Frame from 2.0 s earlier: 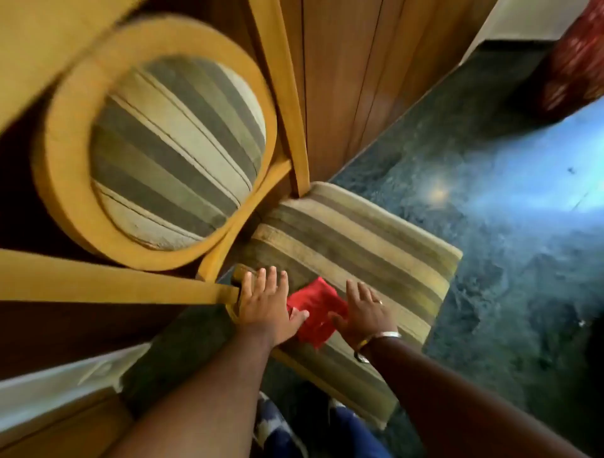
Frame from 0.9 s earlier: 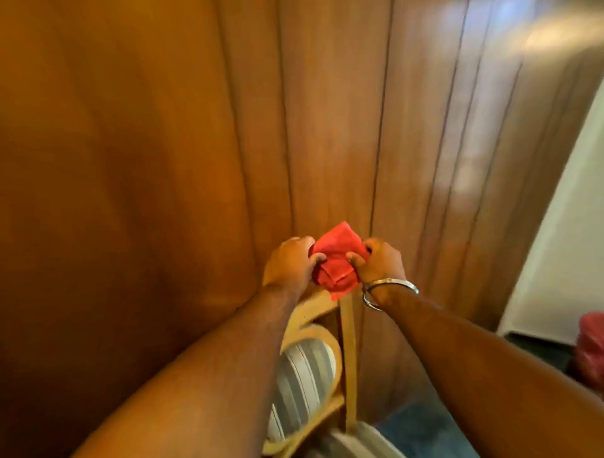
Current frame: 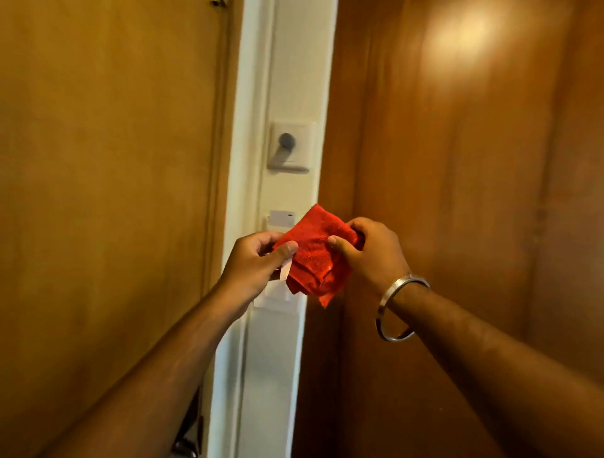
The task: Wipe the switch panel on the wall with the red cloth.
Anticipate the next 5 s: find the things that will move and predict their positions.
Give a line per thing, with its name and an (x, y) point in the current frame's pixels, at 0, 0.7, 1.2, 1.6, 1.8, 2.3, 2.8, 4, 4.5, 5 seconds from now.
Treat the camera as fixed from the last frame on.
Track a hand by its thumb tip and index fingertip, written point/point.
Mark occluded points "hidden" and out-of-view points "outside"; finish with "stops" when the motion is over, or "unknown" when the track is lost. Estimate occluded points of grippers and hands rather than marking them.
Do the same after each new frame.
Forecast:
red cloth: (318, 255) (278, 253) (283, 255) (287, 250) (277, 259) (276, 248) (291, 244) (300, 265) (291, 257) (277, 249)
left hand: (296, 241)/(298, 240) (265, 258)/(269, 252) (271, 257)/(250, 224) (278, 257)/(253, 229) (279, 257)/(253, 231) (278, 254)/(255, 231) (276, 256)/(255, 231) (277, 256)/(255, 231) (276, 256)/(254, 232) (282, 258)/(257, 232)
right hand: (328, 238)/(338, 239) (265, 268)/(286, 244) (286, 279)/(286, 244) (298, 289)/(279, 241) (283, 286)/(270, 253) (278, 265)/(274, 248) (292, 265)/(288, 239) (306, 284)/(295, 254) (295, 280)/(280, 241) (281, 267)/(272, 241)

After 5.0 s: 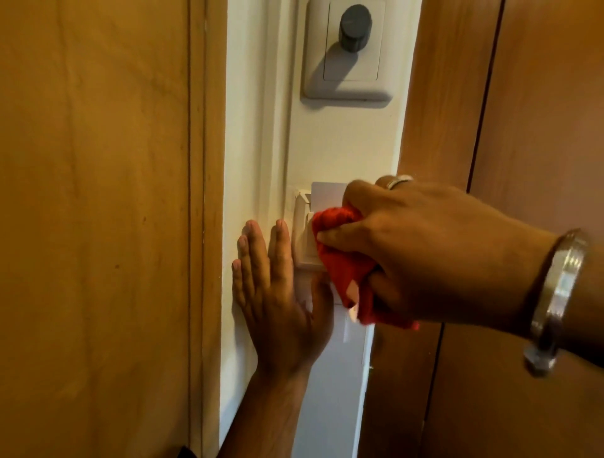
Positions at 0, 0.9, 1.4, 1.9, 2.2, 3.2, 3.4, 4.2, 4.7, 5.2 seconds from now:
red cloth: (349, 265) (382, 256) (399, 274) (404, 294) (402, 291) (353, 296) (349, 297) (411, 281) (413, 291) (380, 285)
right hand: (355, 300)/(325, 243) (392, 310)/(346, 239) (410, 321)/(368, 241) (415, 331)/(374, 259) (408, 334)/(365, 257) (311, 266)/(304, 242) (315, 278)/(301, 242) (402, 296)/(357, 235) (400, 309)/(365, 241) (375, 316)/(336, 250)

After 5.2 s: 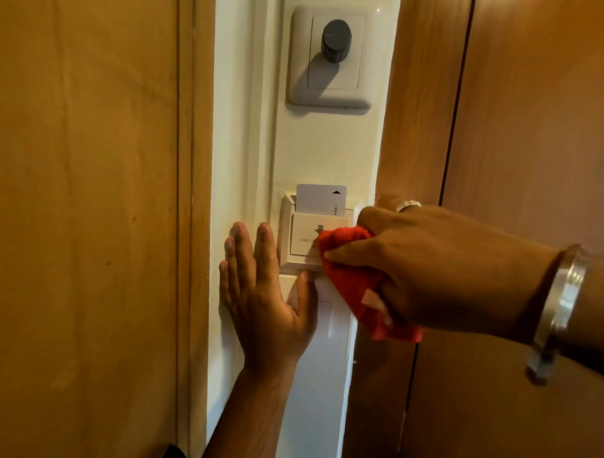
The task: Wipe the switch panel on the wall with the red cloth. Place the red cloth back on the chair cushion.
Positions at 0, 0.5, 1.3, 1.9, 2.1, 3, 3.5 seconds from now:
red cloth: (361, 281) (339, 272) (359, 263) (559, 317) outside hidden hidden
left hand: (311, 265)/(261, 224) (313, 264)/(262, 224) (311, 264)/(261, 224) (480, 265)/(430, 228) outside outside outside
right hand: (356, 310)/(319, 248) (347, 315)/(314, 247) (362, 298)/(325, 235) (588, 411)/(529, 239) outside unknown

